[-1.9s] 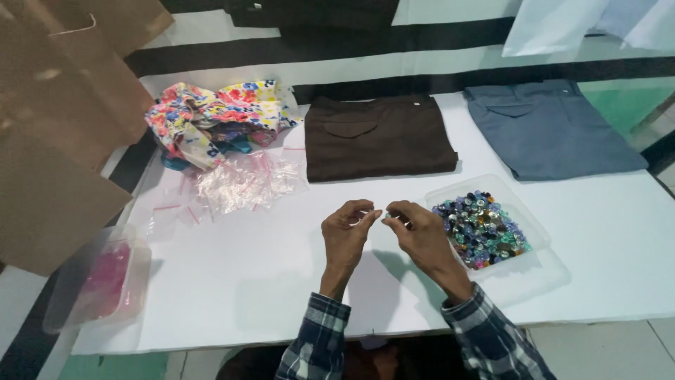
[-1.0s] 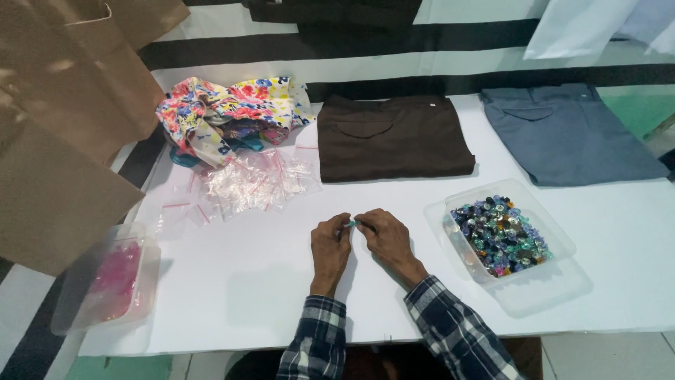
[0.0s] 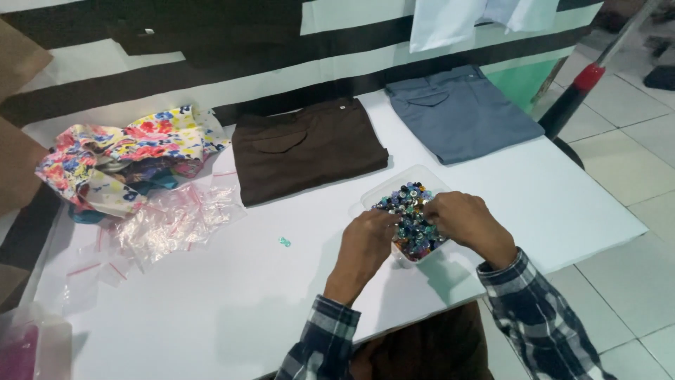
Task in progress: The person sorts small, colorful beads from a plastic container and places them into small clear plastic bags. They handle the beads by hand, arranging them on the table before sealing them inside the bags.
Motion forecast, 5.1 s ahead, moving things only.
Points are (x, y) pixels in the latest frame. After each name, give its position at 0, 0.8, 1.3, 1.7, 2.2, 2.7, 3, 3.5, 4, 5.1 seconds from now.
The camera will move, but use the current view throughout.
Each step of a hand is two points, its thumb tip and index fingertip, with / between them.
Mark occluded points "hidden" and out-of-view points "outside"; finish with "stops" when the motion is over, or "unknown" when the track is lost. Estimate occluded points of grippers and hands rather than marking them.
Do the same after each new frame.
teal bead: hidden hidden hidden (426, 197) (371, 210) (283, 252) (288, 247) (289, 250) hidden (291, 247)
teal bead: hidden hidden hidden (434, 197) (406, 209) (301, 239) (297, 239) (297, 243) hidden (297, 240)
left hand: (393, 229)/(399, 222) (429, 219)/(435, 215) (427, 213)/(431, 198) (431, 205)/(431, 189) (377, 216)/(372, 203) (281, 256)/(283, 249) (284, 255)/(286, 245) (292, 255)/(287, 245) (333, 238)/(330, 226) (410, 224)/(422, 218)
right hand: (436, 221)/(427, 219) (441, 209)/(434, 209) (441, 210)/(432, 189) (437, 203)/(433, 189) (404, 219)/(403, 202) (303, 244)/(299, 234) (301, 244)/(297, 232) (299, 248)/(295, 236) (341, 241)/(334, 231) (466, 226)/(454, 221)

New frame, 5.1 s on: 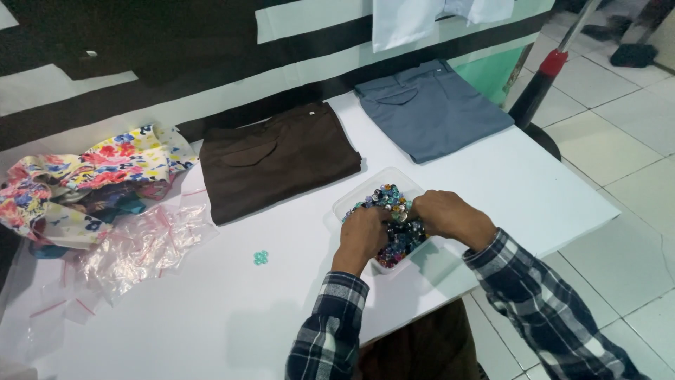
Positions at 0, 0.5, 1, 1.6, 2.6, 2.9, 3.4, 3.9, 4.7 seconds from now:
teal bead: hidden hidden hidden (383, 200) (383, 193) (377, 184) (279, 275) (257, 279) (260, 276)
teal bead: hidden hidden hidden (390, 199) (391, 194) (383, 189) (292, 274) (260, 279) (262, 276)
left hand: (378, 227)/(390, 220) (372, 222)/(377, 218) (380, 205)/(379, 199) (381, 203)/(384, 192) (385, 195)/(380, 184) (378, 187)/(375, 179) (283, 277)/(278, 270) (257, 287)/(256, 279) (262, 280)/(259, 275)
right hand: (430, 226)/(420, 221) (397, 208)/(391, 200) (390, 208)/(382, 200) (397, 200)/(384, 187) (395, 201)/(385, 186) (388, 195)/(380, 181) (297, 278)/(288, 267) (269, 280)/(265, 266) (272, 275)/(269, 267)

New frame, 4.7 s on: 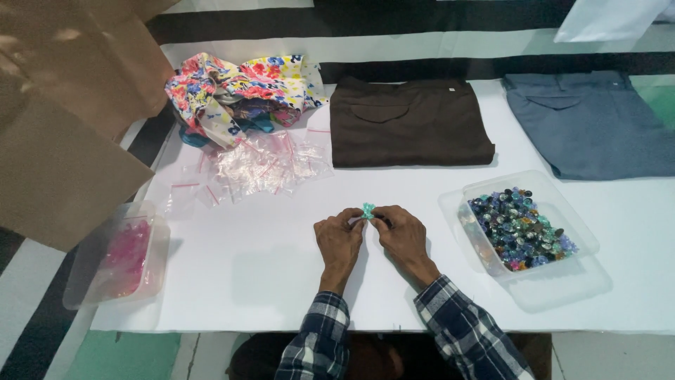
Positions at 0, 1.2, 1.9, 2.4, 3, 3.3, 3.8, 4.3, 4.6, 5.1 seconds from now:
teal bead: (370, 216) (383, 222) stops
teal bead: hidden hidden hidden hidden hidden hidden (521, 195) (531, 196) (534, 198) (538, 199)
left hand: (362, 222)/(362, 216) (488, 216)/(494, 208) (499, 223)/(502, 220) (512, 213)/(517, 215) (485, 206)/(487, 203) (474, 211)/(479, 208) (523, 192)/(525, 188) (527, 199)/(525, 182) (526, 204)/(528, 184) (529, 207)/(527, 189)
right hand: (375, 220)/(374, 212) (545, 201)/(539, 197) (536, 228)/(524, 224) (549, 219)/(542, 220) (544, 220)/(532, 217) (519, 210)/(516, 210) (523, 199)/(521, 185) (537, 202)/(539, 188) (538, 203)/(540, 188) (537, 207)/(550, 181)

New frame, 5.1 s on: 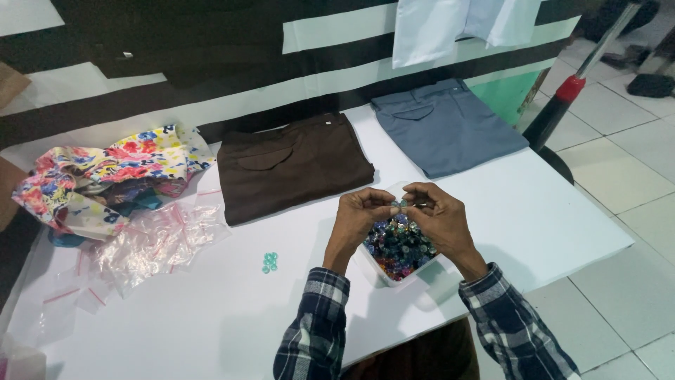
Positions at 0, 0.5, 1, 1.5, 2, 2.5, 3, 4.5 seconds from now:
teal bead: (395, 205) (390, 199) (305, 252) (282, 251) (284, 250) (285, 249) hidden hidden
teal bead: (403, 204) (395, 200) (312, 250) (290, 250) (290, 249) (293, 248) hidden hidden
left hand: (398, 212)/(394, 197) (396, 207)/(390, 194) (309, 257)/(300, 250) (281, 253)/(276, 250) (283, 255)/(280, 249) (287, 255)/(274, 241) (289, 259)/(283, 242) (290, 253)/(277, 238)
right hand: (403, 211)/(405, 187) (398, 208)/(394, 196) (317, 250)/(313, 244) (292, 252)/(291, 243) (292, 252)/(291, 243) (295, 251)/(298, 233) (293, 252)/(294, 234) (297, 247)/(296, 227)

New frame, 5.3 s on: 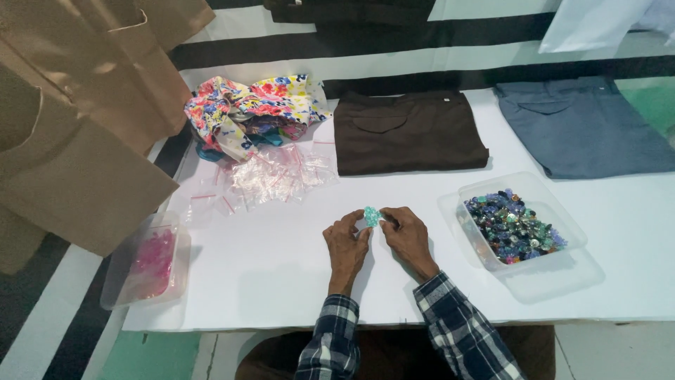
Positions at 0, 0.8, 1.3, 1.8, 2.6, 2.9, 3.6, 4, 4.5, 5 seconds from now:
left hand: (370, 229)/(364, 213) (370, 229)/(365, 212) (366, 230)/(362, 214) (368, 231)/(364, 212) (370, 233)/(364, 210) (369, 231)/(363, 211) (368, 231)/(361, 212) (368, 231)/(363, 213) (365, 229)/(360, 212) (310, 206)/(308, 193)
right hand: (381, 221)/(382, 210) (377, 222)/(379, 210) (384, 223)/(380, 210) (379, 226)/(378, 211) (376, 228)/(379, 210) (378, 228)/(380, 210) (378, 227)/(379, 211) (378, 227)/(380, 210) (374, 226)/(378, 208) (342, 202)/(339, 193)

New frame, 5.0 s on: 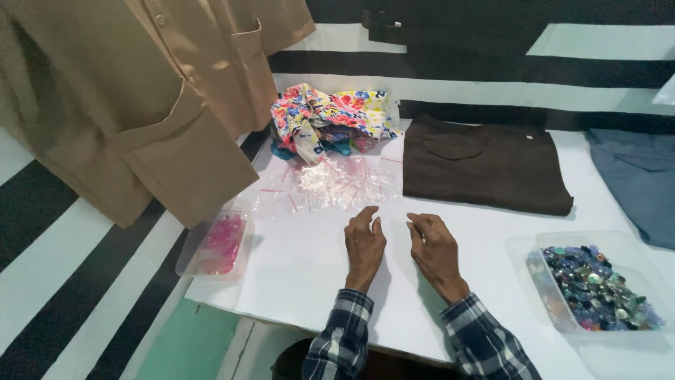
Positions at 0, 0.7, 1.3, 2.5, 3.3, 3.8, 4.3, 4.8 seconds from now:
small clear zip bag: hidden hidden (361, 181) (421, 188) (434, 213) (437, 212) (430, 198) (420, 206)
left hand: (376, 221)/(376, 208) (362, 210)/(356, 196) (362, 209)/(351, 194) (401, 203)/(400, 200) (420, 212)/(418, 207) (421, 215)/(420, 210) (428, 211)/(424, 209) (428, 216)/(426, 213)
right hand: (411, 224)/(409, 214) (362, 192)/(360, 182) (368, 183)/(365, 180) (426, 195)/(424, 188) (454, 212)/(451, 207) (461, 205)/(459, 200) (428, 219)/(426, 208) (427, 220)/(423, 208)

